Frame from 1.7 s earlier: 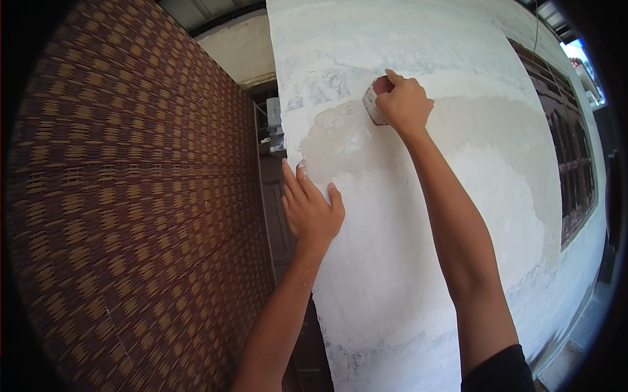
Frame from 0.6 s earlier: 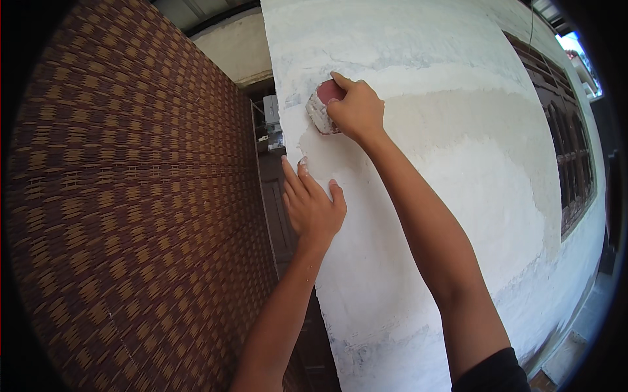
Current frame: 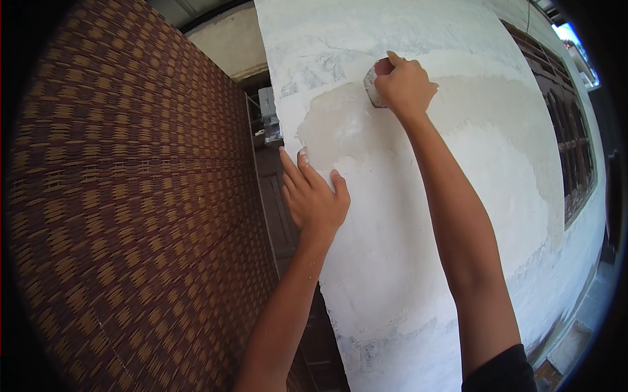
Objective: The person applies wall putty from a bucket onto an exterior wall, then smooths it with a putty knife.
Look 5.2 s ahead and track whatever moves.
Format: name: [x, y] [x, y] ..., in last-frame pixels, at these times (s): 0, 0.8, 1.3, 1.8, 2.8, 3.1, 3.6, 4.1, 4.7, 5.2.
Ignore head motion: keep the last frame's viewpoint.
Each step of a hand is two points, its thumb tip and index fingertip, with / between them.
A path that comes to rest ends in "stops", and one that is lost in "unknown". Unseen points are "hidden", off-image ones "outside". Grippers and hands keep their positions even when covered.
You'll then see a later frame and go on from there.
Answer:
dark red putty scraper: [380, 82] [347, 101] [390, 83] [378, 71] [359, 103] [370, 86] [353, 89] [388, 79] [416, 80] [375, 88]
right hand: [383, 76]/[385, 61] [362, 89]/[357, 70] [383, 80]/[381, 63] [378, 70]/[379, 56] [368, 94]/[368, 75] [384, 83]/[383, 58] [361, 80]/[358, 59] [387, 71]/[388, 53] [418, 76]/[420, 58] [382, 80]/[383, 63]

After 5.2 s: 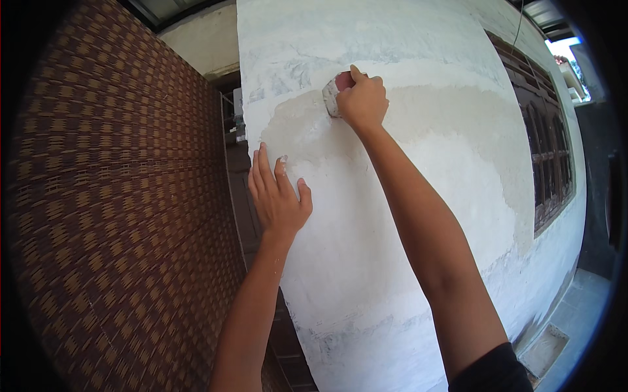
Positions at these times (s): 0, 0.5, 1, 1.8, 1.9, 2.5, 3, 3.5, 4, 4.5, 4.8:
dark red putty scraper: [339, 94] [467, 126] [556, 189] hidden hidden [581, 309] [562, 330] [551, 347] [542, 358] stops
left hand: [297, 180]/[281, 156] [435, 185]/[425, 163] [529, 214]/[523, 196] [583, 286]/[582, 272] [578, 303]/[577, 291] [559, 307]/[558, 301] [547, 326]/[546, 323] [532, 350]/[529, 346] [519, 375]/[515, 372] [516, 378]/[506, 378] [519, 377]/[507, 378]
right hand: [347, 86]/[351, 70] [475, 125]/[478, 99] [562, 190]/[563, 168] unknown

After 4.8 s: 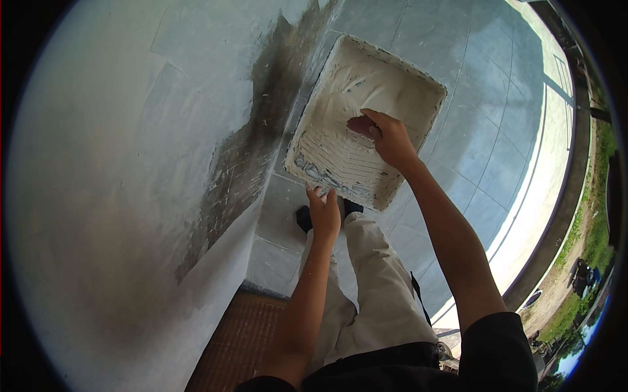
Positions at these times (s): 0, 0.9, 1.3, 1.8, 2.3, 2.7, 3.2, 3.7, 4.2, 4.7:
dark red putty scraper: [363, 127] [364, 130] [364, 147] [397, 168] [371, 159] [349, 148] [316, 85] hidden hidden hidden
left hand: [332, 190]/[306, 184] [331, 193]/[306, 185] [332, 193]/[308, 184] [334, 193]/[311, 185] [330, 191]/[309, 184] [317, 193]/[295, 181] [257, 159]/[215, 133] unknown
right hand: [372, 130]/[363, 112] [375, 132]/[368, 111] [373, 148]/[369, 129] [399, 174]/[408, 161] [371, 164]/[386, 155] [352, 150]/[364, 141] [332, 93]/[333, 73] unknown

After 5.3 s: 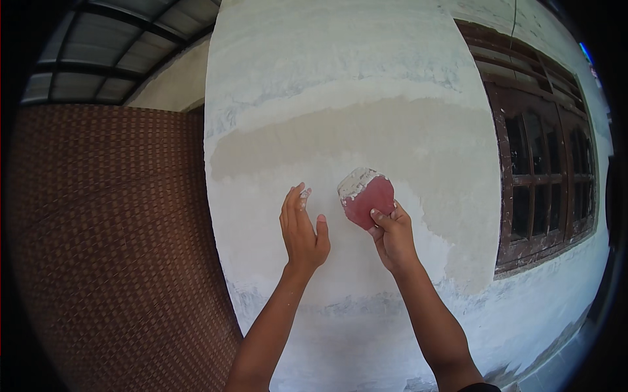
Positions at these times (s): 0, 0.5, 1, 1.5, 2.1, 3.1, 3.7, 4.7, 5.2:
dark red putty scraper: [366, 198] [319, 181] [265, 167] [232, 150] [233, 157] [227, 142] [229, 145] [240, 130] [231, 138]
left hand: [320, 214]/[307, 190] [276, 199]/[265, 177] [233, 190]/[225, 171] [230, 185]/[215, 172] unknown
right hand: [373, 210]/[371, 194] [326, 189]/[323, 174] [266, 174]/[266, 160] [241, 158]/[236, 146] [240, 169]/[230, 157] [227, 133]/[223, 114] [229, 135]/[227, 117] [237, 128]/[239, 112] [232, 131]/[233, 115]

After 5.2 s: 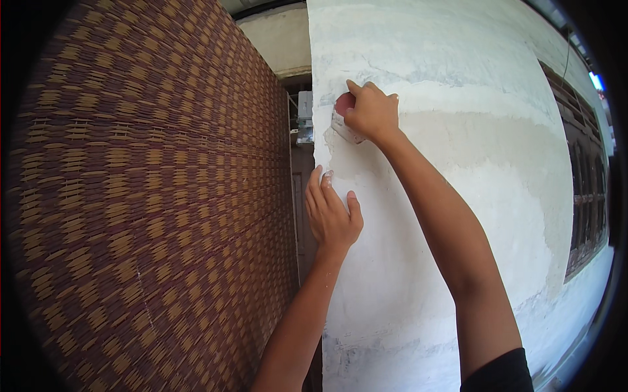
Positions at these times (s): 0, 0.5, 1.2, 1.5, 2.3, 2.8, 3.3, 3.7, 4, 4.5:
dark red putty scraper: [348, 117] [352, 110] [376, 104] [338, 128] [372, 106] [356, 122] [364, 112] [354, 121] [335, 128] [384, 105]
right hand: [356, 105]/[356, 84] [358, 105]/[359, 89] [376, 100]/[379, 71] [346, 122]/[351, 92] [365, 109]/[372, 82] [366, 109]/[370, 86] [368, 103]/[374, 85] [357, 114]/[361, 93] [344, 118]/[345, 90] [387, 98]/[394, 85]

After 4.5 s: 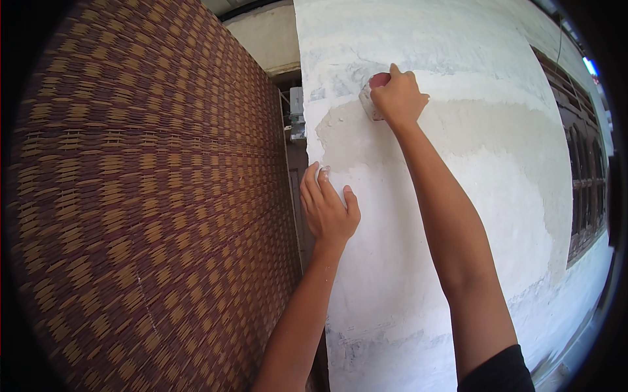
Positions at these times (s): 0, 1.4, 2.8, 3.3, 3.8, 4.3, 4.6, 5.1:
dark red putty scraper: [377, 96] [580, 245] hidden hidden hidden hidden hidden hidden
left hand: [344, 188]/[324, 169] [563, 253]/[558, 235] unknown
right hand: [379, 89]/[385, 75] [587, 243]/[589, 223] unknown

